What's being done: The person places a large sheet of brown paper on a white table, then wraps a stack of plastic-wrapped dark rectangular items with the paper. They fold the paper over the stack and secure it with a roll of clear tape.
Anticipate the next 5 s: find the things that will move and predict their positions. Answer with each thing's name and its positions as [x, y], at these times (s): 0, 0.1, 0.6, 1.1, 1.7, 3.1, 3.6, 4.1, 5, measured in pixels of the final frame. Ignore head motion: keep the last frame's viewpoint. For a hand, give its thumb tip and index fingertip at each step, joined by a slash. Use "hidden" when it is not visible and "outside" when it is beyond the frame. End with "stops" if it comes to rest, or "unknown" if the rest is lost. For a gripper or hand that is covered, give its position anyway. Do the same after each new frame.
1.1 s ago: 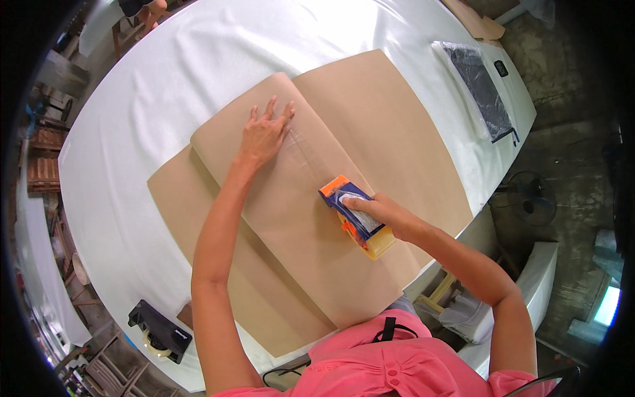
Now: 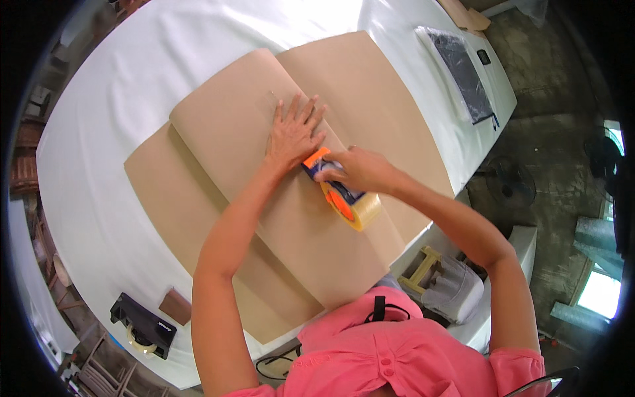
orange and blue handheld tape dispenser: [342, 191] [341, 188] [380, 240] [393, 259] [402, 251] [260, 57] [362, 92] stops
brown paper-wrapped package: [281, 179] [281, 178] [284, 184] [287, 185] [285, 183] [273, 175] [291, 182] [316, 205] [325, 208]
left hand: [323, 132]/[323, 104] [323, 131]/[323, 102] [323, 131]/[322, 102] [374, 189]/[381, 164] [376, 205]/[385, 178] [385, 244]/[393, 224] [372, 226]/[386, 207] [390, 208]/[391, 201] [392, 205]/[391, 196]
right hand: [317, 181]/[325, 159] [313, 187]/[322, 163] [359, 238]/[358, 217] [376, 256]/[371, 233] [378, 263]/[385, 256] [260, 70]/[260, 36] [384, 141]/[373, 120] [384, 240]/[393, 217] [324, 255]/[328, 239]

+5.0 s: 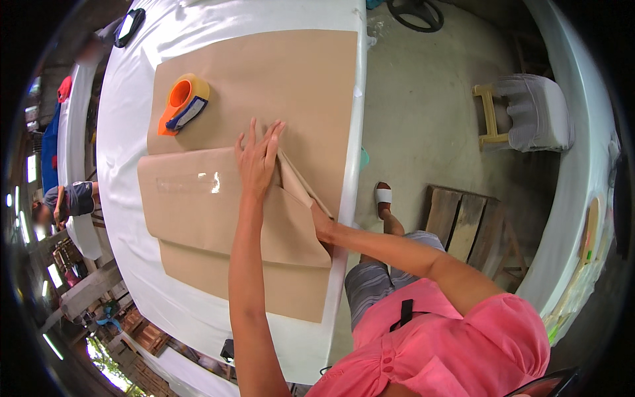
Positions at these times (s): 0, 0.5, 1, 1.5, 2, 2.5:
left hand: [277, 136]/[282, 123] [281, 140]/[282, 123] [284, 233]/[273, 207] [280, 241]/[275, 223] [286, 244]/[270, 228] [288, 234]/[262, 226]
right hand: [293, 221]/[289, 205] [300, 231]/[292, 228] [318, 234]/[316, 222] [320, 223]/[315, 203] [321, 241]/[320, 220] [281, 247]/[290, 246]

